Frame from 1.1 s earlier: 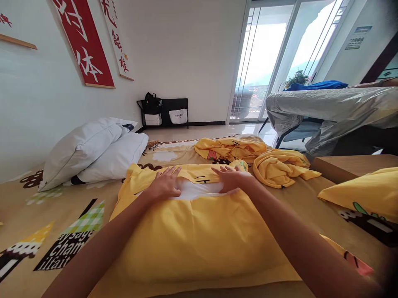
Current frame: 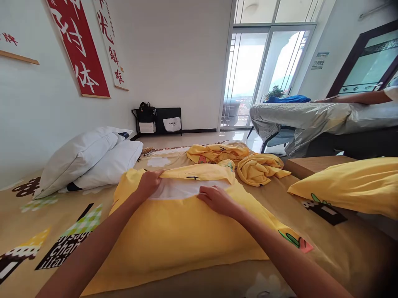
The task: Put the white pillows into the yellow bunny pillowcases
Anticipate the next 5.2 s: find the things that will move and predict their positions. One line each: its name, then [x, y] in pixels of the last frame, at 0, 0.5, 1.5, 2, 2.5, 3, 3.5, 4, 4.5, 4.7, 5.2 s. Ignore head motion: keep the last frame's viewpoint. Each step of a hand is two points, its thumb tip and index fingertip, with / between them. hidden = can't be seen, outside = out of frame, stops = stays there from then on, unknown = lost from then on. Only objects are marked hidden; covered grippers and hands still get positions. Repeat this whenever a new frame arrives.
yellow bunny pillowcase: [183, 217] [179, 215] [185, 218] [186, 219] [187, 212] [178, 200] [176, 205] [182, 213] [183, 212] [183, 217] [166, 227]
white pillow: [183, 190] [179, 183] [184, 190] hidden hidden hidden hidden hidden hidden hidden hidden
left hand: [160, 177]/[167, 170] [158, 178]/[165, 171] [149, 200]/[146, 200] [146, 188]/[143, 192] [154, 180]/[149, 183] [125, 168]/[119, 174] [119, 157]/[116, 164] [147, 180]/[144, 185] [145, 181]/[143, 189] [145, 182]/[145, 190] [97, 189]/[98, 198]
right hand: [199, 195]/[201, 199] [199, 177]/[202, 185] [230, 175]/[226, 176] [225, 179]/[229, 184] [226, 182]/[226, 186] [234, 161]/[238, 168] [233, 153]/[237, 169] [214, 175]/[217, 185] [229, 181]/[228, 182] [241, 208]/[242, 201] [250, 224]/[243, 217]

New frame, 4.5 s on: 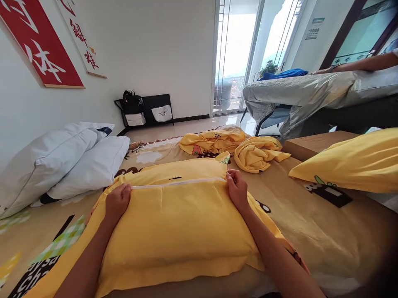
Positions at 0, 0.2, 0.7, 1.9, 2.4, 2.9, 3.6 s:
yellow bunny pillowcase: [177, 217] [177, 221] [155, 244] [138, 256] [137, 253] [139, 250] [139, 261]
left hand: [129, 185]/[128, 194] [129, 187]/[131, 195] [53, 211]/[59, 221] unknown
right hand: [227, 174]/[226, 174] [243, 203]/[242, 194] [254, 223]/[245, 213] [204, 233]/[192, 221] [205, 233]/[193, 223] [191, 211]/[185, 201] [192, 191]/[188, 187]

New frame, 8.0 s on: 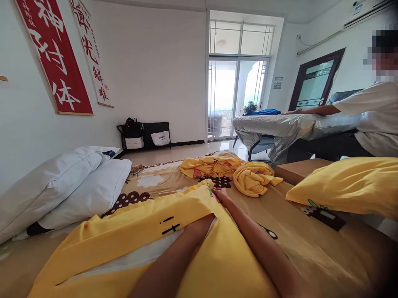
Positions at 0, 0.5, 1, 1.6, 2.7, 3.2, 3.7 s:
yellow bunny pillowcase: [159, 248] [163, 241] [170, 236] [175, 232] [187, 219] [191, 218] [191, 220]
white pillow: [146, 255] [141, 260] [189, 234] [178, 244] [188, 245] [194, 245] [193, 245]
right hand: [211, 185]/[210, 187] [212, 196]/[211, 194] [213, 199]/[210, 195] [209, 188]/[207, 187] unknown

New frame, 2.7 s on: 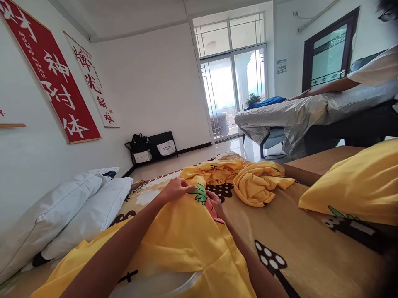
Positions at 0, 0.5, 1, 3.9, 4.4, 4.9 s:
yellow bunny pillowcase: [162, 248] [165, 247] [167, 249] [169, 262] [171, 251] [174, 250]
white pillow: [159, 283] [164, 284] [166, 283] [174, 286] [174, 289] [177, 288]
left hand: [193, 189]/[187, 193] [195, 188]/[193, 196] [197, 195]/[192, 199] [186, 222]/[187, 227] [178, 199]/[174, 205] [173, 214]/[171, 220]

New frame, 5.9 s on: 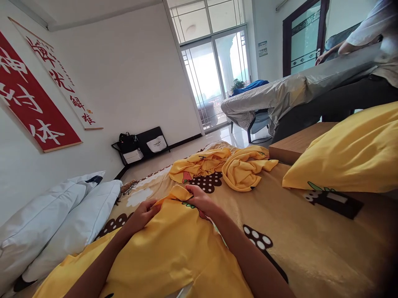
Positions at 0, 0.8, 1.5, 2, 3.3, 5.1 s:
yellow bunny pillowcase: [162, 257] [163, 255] [161, 256] [109, 282] outside outside
white pillow: [182, 293] [172, 295] outside outside outside [128, 288]
left hand: [164, 208]/[161, 214] [164, 202]/[158, 209] [195, 186]/[189, 189] [137, 163]/[140, 166] outside outside
right hand: [179, 202]/[182, 199] [184, 187]/[190, 187] [193, 177]/[193, 175] [185, 256]/[179, 235] outside outside

